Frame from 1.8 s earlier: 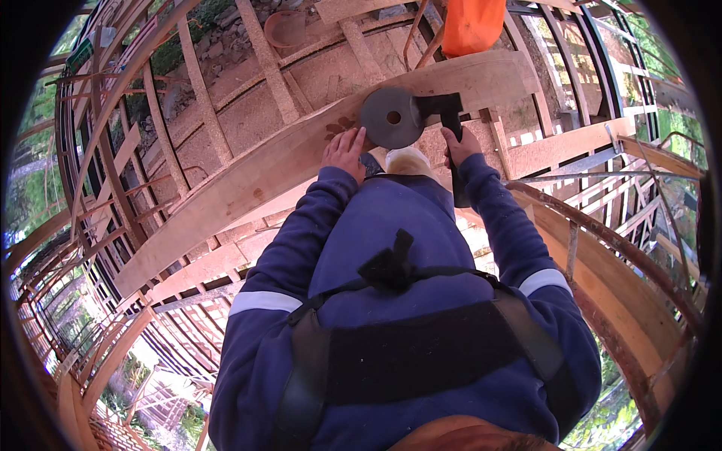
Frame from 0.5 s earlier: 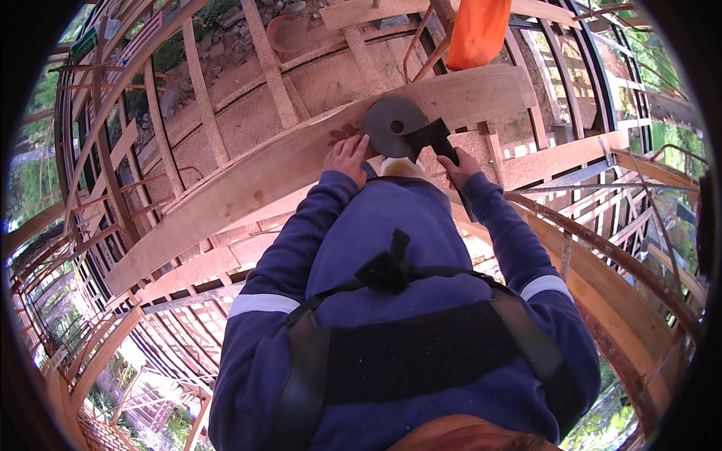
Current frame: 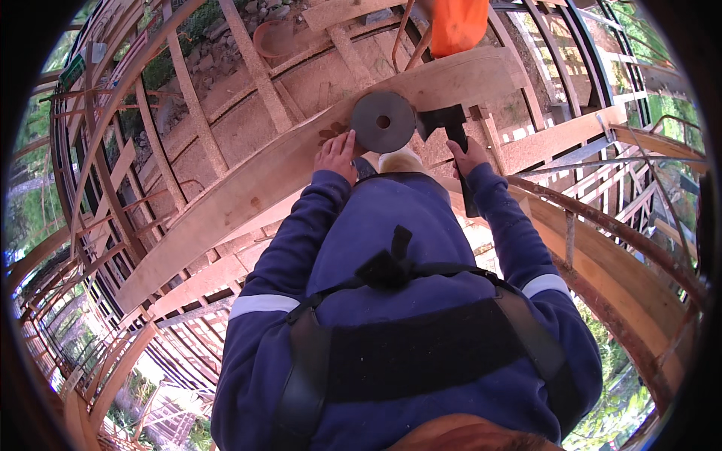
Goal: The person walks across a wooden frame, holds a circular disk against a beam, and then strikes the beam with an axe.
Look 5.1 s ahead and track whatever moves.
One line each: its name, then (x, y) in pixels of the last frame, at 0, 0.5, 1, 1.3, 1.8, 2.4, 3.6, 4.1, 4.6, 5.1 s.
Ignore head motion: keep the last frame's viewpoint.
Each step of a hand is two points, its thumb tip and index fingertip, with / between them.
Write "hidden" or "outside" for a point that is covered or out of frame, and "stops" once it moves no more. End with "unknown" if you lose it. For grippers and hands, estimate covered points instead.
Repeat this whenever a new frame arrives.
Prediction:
black-handled axe: (456, 133) (439, 146) (435, 146) (461, 118) (470, 78) (506, 63) stops
dark circular disk with center hole: (384, 122) (384, 122) (384, 122) (384, 122) (383, 121) (397, 82) (514, 31) (542, 45) (536, 9) hidden
orange fabric bag: (458, 25) (458, 25) (458, 25) (458, 25) (458, 25) (458, 25) (453, 5) outside (489, 24) (492, 17)
left hand: (347, 162)/(352, 131) (342, 159)/(347, 129) (341, 158)/(346, 129) (364, 159)/(346, 123) (388, 159)/(369, 104) (396, 126)/(363, 70) outside (553, 20)/(556, 21) (530, 87)/(538, 88) outside
right hand: (448, 143)/(457, 149) (443, 153)/(447, 141) (440, 145)/(437, 140) (461, 121)/(458, 113) (440, 103)/(437, 87) (396, 80)/(398, 86) (498, 55)/(503, 57) (534, 54)/(535, 57) (533, 25)/(536, 24) (498, 6)/(492, 11)

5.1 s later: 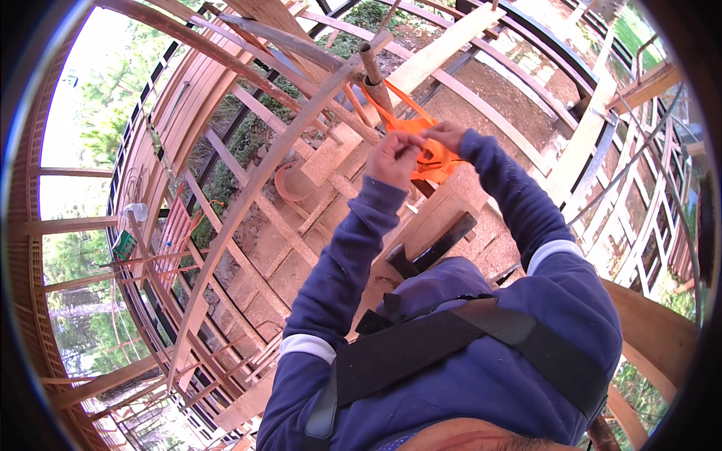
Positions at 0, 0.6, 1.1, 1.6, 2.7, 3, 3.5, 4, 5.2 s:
black-handled axe: (430, 254) (430, 254) (430, 254) (423, 240) (260, 337) (306, 311) (347, 282) (348, 277) (340, 301)
orange fabric bag: (430, 156) (410, 124) (398, 141) stops
left hand: (419, 150)/(423, 145) (358, 70)/(361, 69) (398, 312)/(394, 307) (393, 342)/(393, 343) (291, 360)/(285, 376) (291, 359)/(286, 375) (300, 373)/(301, 389) (298, 372)/(308, 367) (295, 372)/(290, 387)
right hand: (427, 142)/(427, 148) (392, 52)/(399, 53) (452, 233)/(441, 225) (450, 239)/(438, 220) (293, 332)/(289, 323) (336, 299)/(331, 290) (379, 276)/(371, 265) (377, 273)/(371, 260) (368, 298)/(363, 288)

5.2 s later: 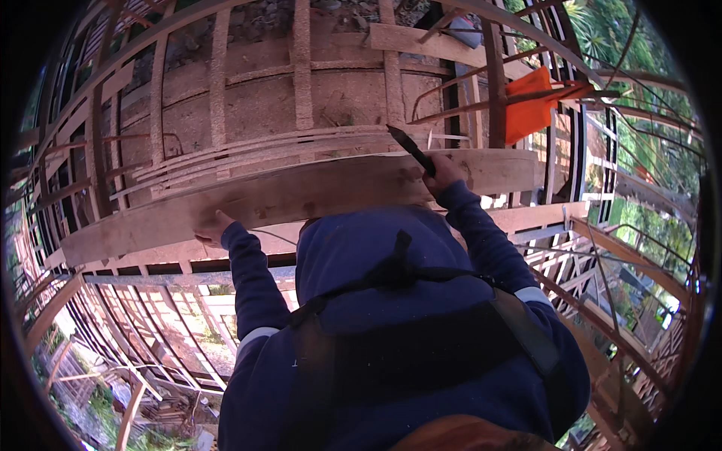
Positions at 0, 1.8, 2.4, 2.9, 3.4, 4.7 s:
black-handled axe: (419, 156) (448, 126) (458, 133) (460, 134) (466, 138) (483, 150)
left hand: (221, 209)/(199, 228) (315, 166)/(285, 183) stops
right hand: (426, 174)/(427, 162) (472, 140)/(466, 130) (477, 144)/(474, 134) (478, 146)/(477, 139) (485, 151)/(483, 144) (501, 151)/(498, 145)

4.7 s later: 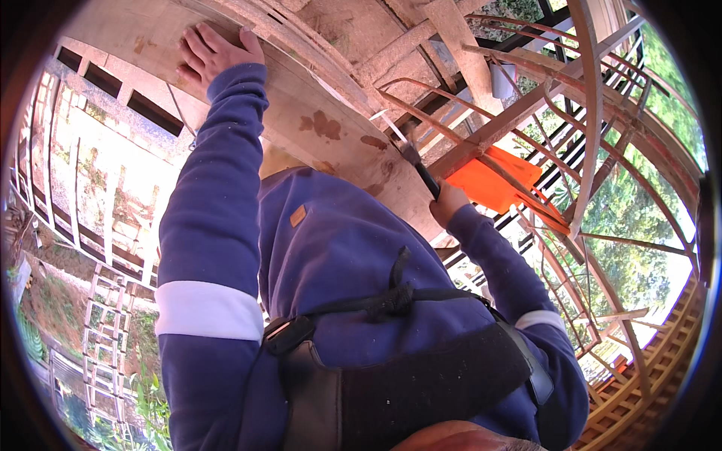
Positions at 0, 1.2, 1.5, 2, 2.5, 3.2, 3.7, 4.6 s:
black-handled axe: (422, 173) (424, 173) (559, 169) (440, 162) (536, 222) (475, 209) (470, 190) (420, 150)
right hand: (438, 191)/(440, 183) (435, 193)/(439, 189) (474, 179)/(477, 177) (445, 196)/(450, 194) (463, 194)/(468, 191) (459, 226)/(466, 218) (466, 221)/(469, 221) (401, 168)/(404, 169)

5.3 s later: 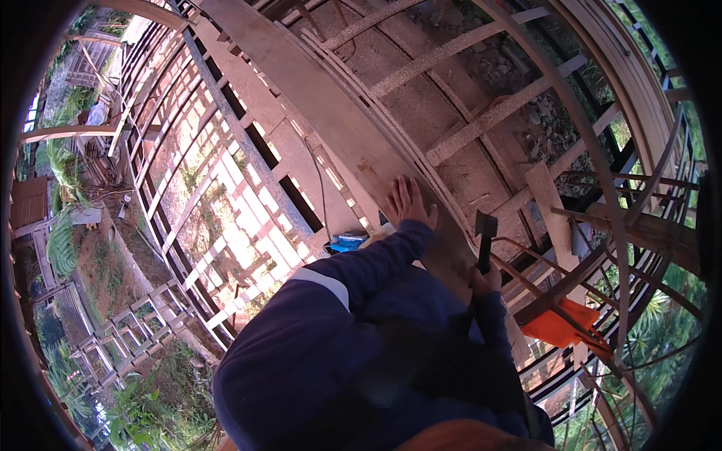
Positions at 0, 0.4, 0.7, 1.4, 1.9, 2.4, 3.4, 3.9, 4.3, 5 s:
black-handled axe: (485, 248) (468, 229) (462, 214) (464, 211) (461, 217) (463, 220) (550, 204) (551, 217) (491, 238) (477, 233)
left hand: (430, 203)/(405, 177) (356, 105)/(328, 96) stops
right hand: (474, 266)/(476, 266) (458, 258)/(464, 254) (460, 239)/(467, 233) (466, 238)/(471, 234) (462, 242)/(469, 238) (460, 244)/(469, 243) (490, 207)/(496, 200) (484, 223)/(491, 222) (479, 262)/(485, 264) (475, 262)/(480, 262)

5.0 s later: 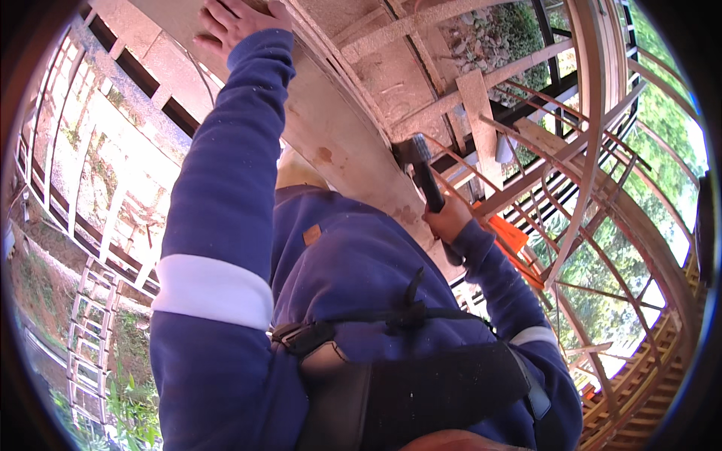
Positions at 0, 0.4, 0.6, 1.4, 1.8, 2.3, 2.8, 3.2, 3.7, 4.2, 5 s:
black-handled axe: (424, 176) (566, 278) (449, 210) (438, 183) (425, 193) (473, 180) (428, 187) (550, 254) (487, 198) (431, 195) (434, 239)
left hand: outside outside (266, 1)/outside outside outside outside outside (264, 2)/outside outside (269, 1)/outside outside
right hand: (423, 210)/(428, 211) (473, 222)/(480, 216) (438, 227)/(440, 230) (434, 206)/(441, 203) (434, 213)/(440, 208) (448, 217)/(452, 216) (429, 219)/(436, 215) (459, 217)/(464, 214) (448, 223)/(452, 224) (428, 225)/(436, 223) (416, 258)/(424, 258)

